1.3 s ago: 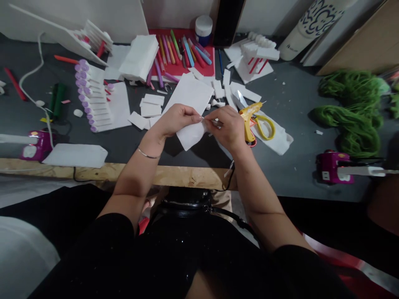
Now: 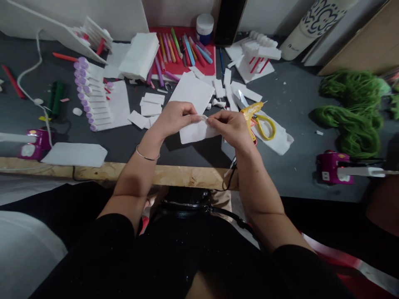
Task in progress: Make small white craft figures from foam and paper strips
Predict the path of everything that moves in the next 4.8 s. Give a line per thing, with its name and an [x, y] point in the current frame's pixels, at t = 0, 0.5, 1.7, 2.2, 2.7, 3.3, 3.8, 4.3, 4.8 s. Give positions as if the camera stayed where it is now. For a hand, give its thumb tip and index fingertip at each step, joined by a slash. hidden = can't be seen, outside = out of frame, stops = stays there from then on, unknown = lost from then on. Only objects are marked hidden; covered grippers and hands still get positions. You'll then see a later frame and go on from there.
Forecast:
left hand: [202, 119]/[195, 122] [204, 117]/[200, 123] [200, 109]/[193, 114] [201, 112]/[193, 117] [203, 115]/[193, 120] [201, 119]/[191, 122] [214, 118]/[201, 122] [208, 120]/[201, 125] [208, 117]/[202, 121]
right hand: [205, 120]/[206, 124] [208, 113]/[205, 123] [208, 115]/[207, 111] [211, 109]/[214, 121] [213, 111]/[215, 120] [213, 108]/[215, 119] [210, 110]/[211, 123] [206, 114]/[208, 120] [204, 116]/[207, 117]

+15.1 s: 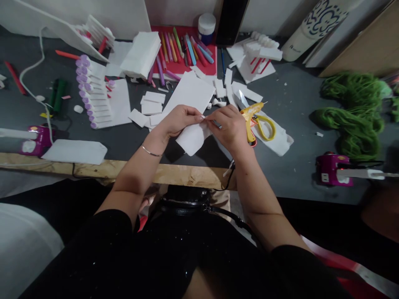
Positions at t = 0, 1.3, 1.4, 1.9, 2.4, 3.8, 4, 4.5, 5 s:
white tissue paper strip: [193, 137] [194, 128] [194, 128] [194, 129] [194, 135] [194, 137] [196, 136] [199, 127] [197, 131]
left hand: [205, 122]/[203, 122] [198, 113]/[196, 114] [198, 113]/[195, 114] [201, 116]/[198, 117] [206, 121]/[201, 124] [205, 123]/[204, 126] [206, 123]/[202, 125] [208, 117]/[203, 111] [207, 118]/[204, 121]
right hand: [208, 120]/[203, 123] [214, 105]/[208, 114] [216, 104]/[208, 111] [209, 112]/[209, 113] [204, 120]/[205, 122] [204, 123]/[204, 123] [206, 123]/[207, 124] [208, 119]/[209, 122] [208, 117]/[209, 120]

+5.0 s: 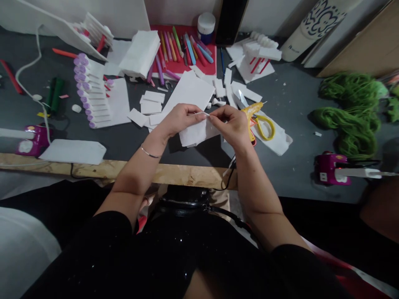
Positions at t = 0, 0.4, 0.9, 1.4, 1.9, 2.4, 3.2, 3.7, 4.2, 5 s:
left hand: [207, 118]/[203, 121] [204, 117]/[201, 120] [205, 119]/[200, 123] [205, 120]/[204, 123] [200, 105]/[190, 115] [206, 119]/[201, 123] [205, 119]/[200, 121] [201, 115]/[200, 118] [206, 121]/[201, 124] [204, 119]/[198, 123]
right hand: [208, 116]/[209, 120] [208, 117]/[206, 121] [204, 119]/[205, 127] [204, 119]/[202, 120] [208, 119]/[210, 121] [205, 118]/[208, 122] [206, 117]/[203, 122] [210, 112]/[203, 114] [205, 122]/[206, 123] [204, 119]/[203, 127]

